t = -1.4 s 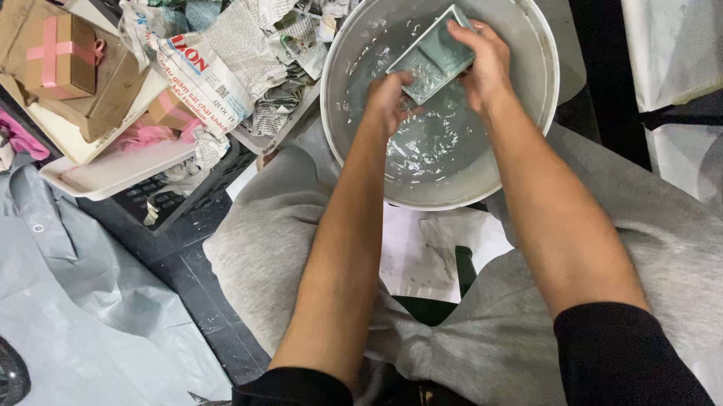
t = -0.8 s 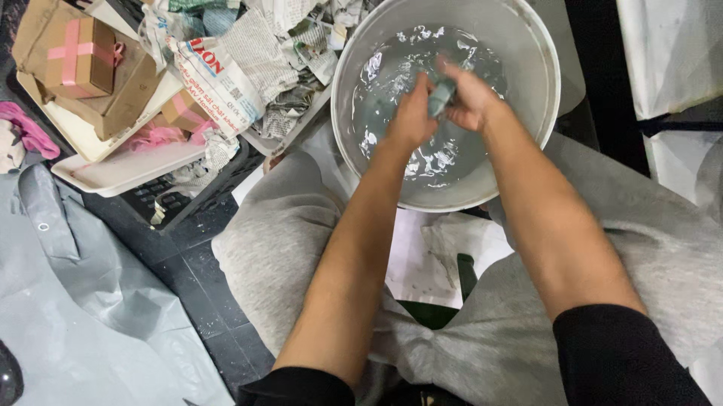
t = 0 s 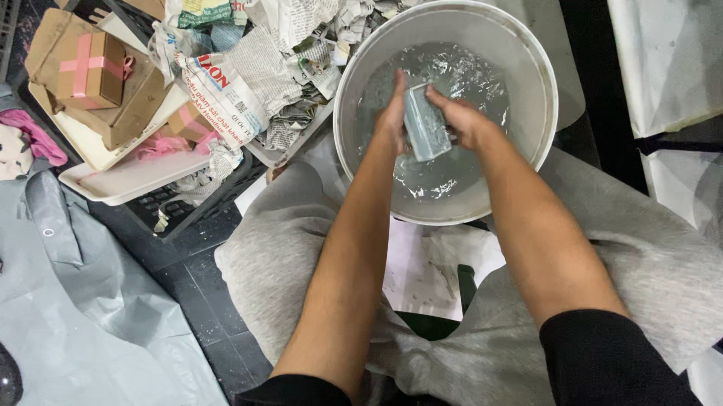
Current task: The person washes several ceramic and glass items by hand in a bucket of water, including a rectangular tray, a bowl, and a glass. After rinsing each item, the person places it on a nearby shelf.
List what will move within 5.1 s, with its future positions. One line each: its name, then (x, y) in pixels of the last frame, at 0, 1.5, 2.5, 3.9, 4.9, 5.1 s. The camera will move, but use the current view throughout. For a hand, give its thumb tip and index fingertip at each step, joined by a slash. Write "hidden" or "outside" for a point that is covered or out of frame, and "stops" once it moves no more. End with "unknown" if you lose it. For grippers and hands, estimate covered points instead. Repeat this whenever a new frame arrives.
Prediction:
pale green rectangular divided ceramic tray: (426, 122) (417, 86) (437, 86) (457, 105) (481, 73) (473, 73)
left hand: (398, 76)/(413, 98) (462, 81)/(411, 13) (447, 124)/(406, 70) (402, 128)/(393, 61) (440, 64)/(434, 34) (437, 63)/(456, 9)
right hand: (428, 87)/(425, 104) (456, 126)/(441, 74) (464, 133)/(493, 32) (478, 107)/(494, 97) (503, 83)/(512, 68) (497, 105)/(520, 83)

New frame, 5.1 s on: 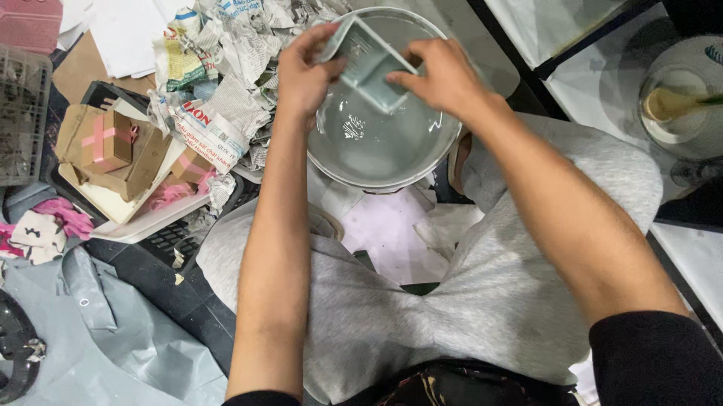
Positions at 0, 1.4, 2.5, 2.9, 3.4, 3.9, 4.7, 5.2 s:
pale green rectangular divided ceramic tray: (368, 64) (398, 24) (563, 62) (634, 338) (702, 300) (706, 285) (696, 269) (695, 275)
left hand: (341, 65)/(340, 27) (330, 18)/(314, 5) (353, 70)/(360, 17) (629, 170)/(653, 147) (652, 311)/(659, 276) (676, 308)/(669, 281) (671, 304)/(690, 265) outside
right hand: (394, 81)/(406, 62) (424, 2)/(433, 18) (596, 84)/(582, 83) (654, 352)/(639, 345) (686, 308)/(663, 295) (722, 302)/(710, 287) (704, 254)/(708, 253) (699, 271)/(703, 264)

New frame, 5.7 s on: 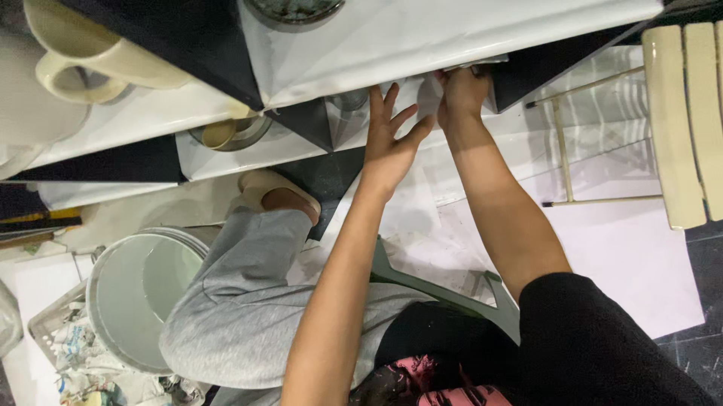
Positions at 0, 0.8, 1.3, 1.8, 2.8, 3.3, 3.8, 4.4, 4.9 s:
small white ceramic bowl with pink and yellow spots: (219, 265) (219, 265) (219, 265) (219, 265) (219, 265) hidden hidden (234, 274) (208, 298)
left hand: (432, 118)/(369, 74) (398, 98)/(385, 94) (414, 164)/(408, 144) (168, 290)/(137, 280) (260, 297)/(254, 284) (271, 291)/(267, 276) (271, 293)/(259, 278) (239, 276)/(248, 277) (226, 291)/(216, 282)
right hand: (458, 55)/(470, 46) (449, 82)/(457, 60) (452, 155)/(459, 161) (188, 265)/(192, 267) (288, 258)/(289, 251) (298, 251)/(297, 243) (266, 254)/(254, 249) (244, 272)/(237, 272) (207, 307)/(204, 306)

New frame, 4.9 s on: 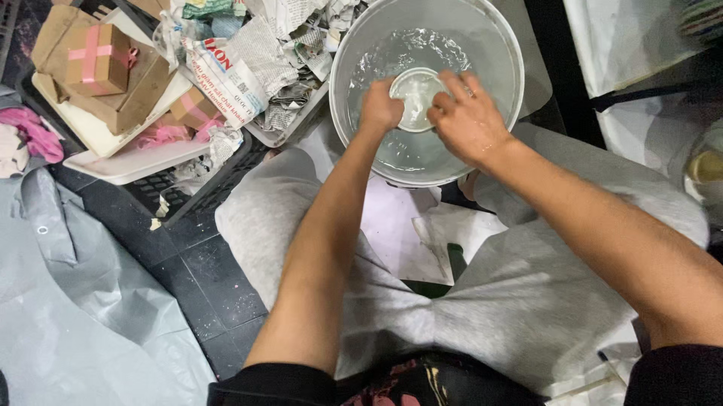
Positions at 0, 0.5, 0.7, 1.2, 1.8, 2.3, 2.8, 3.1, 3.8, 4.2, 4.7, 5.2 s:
small white ceramic bowl with pink and yellow spots: (417, 99) (421, 97) (413, 99) (396, 109) (411, 99) (403, 94) (425, 92) (422, 96) (419, 130) (422, 129) (410, 130) (427, 125)
left hand: (396, 101)/(403, 80) (400, 111)/(399, 97) (394, 112)/(394, 92) (391, 73)/(400, 78) (379, 82)/(393, 81) (377, 65)/(394, 72) (396, 53)/(407, 70) (392, 58)/(417, 79) (404, 134)/(392, 135) (403, 142)/(396, 140) (401, 123)/(398, 130) (431, 89)/(432, 103)
right hand: (440, 127)/(437, 119) (427, 140)/(414, 123) (419, 137)/(411, 134) (394, 95)/(396, 104) (399, 93)/(413, 59) (395, 108)/(405, 59) (419, 73)/(427, 83) (436, 66)/(425, 83) (426, 165)/(421, 153) (427, 153)/(418, 145) (409, 159)/(405, 138) (437, 98)/(429, 111)

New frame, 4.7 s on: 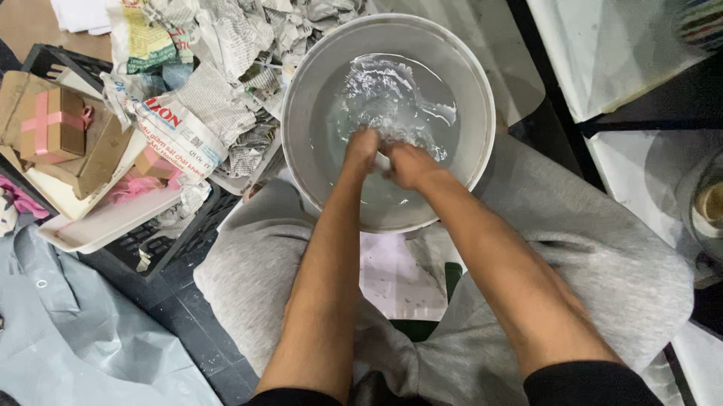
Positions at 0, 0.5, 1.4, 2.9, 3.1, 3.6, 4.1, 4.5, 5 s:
small white ceramic bowl with pink and yellow spots: (384, 141) (401, 135) (390, 147) (390, 107) (390, 97) (383, 95) (382, 103) (382, 115) (377, 138)
left hand: (376, 129)/(376, 134) (398, 100)/(405, 109) (376, 112)/(375, 132) (375, 121)/(369, 102) (374, 115)/(367, 79) (369, 116)/(359, 73) (365, 121)/(352, 88) (368, 121)/(363, 99) (371, 117)/(369, 117)
right hand: (385, 176)/(379, 151) (413, 99)/(407, 112) (400, 113)/(403, 126) (399, 149)/(383, 116) (396, 148)/(390, 102) (399, 113)/(409, 95) (403, 103)/(404, 133) (390, 129)/(392, 88) (376, 160)/(386, 144)

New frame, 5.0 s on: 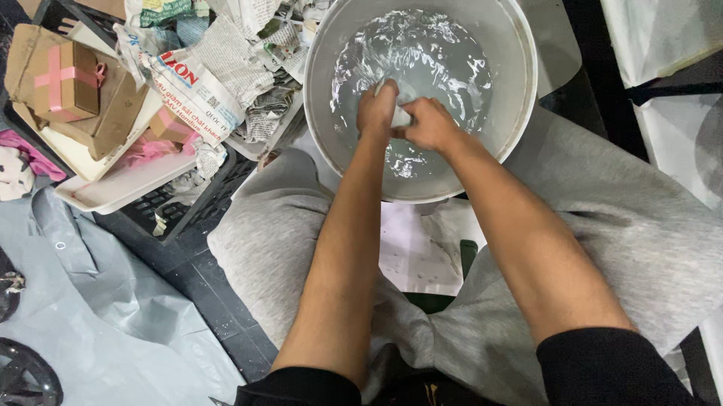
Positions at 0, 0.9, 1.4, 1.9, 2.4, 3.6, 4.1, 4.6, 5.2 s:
small white ceramic bowl with pink and yellow spots: (396, 113) (420, 125) (424, 118) (409, 127) (409, 101) (416, 60) (417, 71) (419, 83) (428, 77)
left hand: (391, 90)/(389, 90) (403, 71)/(405, 103) (418, 83)/(422, 102) (400, 85)/(386, 103) (397, 93)/(390, 100) (412, 102)/(385, 43) unknown
right hand: (394, 136)/(406, 120) (424, 83)/(428, 91) (426, 81)/(420, 91) (402, 99)/(402, 112) (411, 140)/(404, 124) (455, 66)/(459, 34) unknown

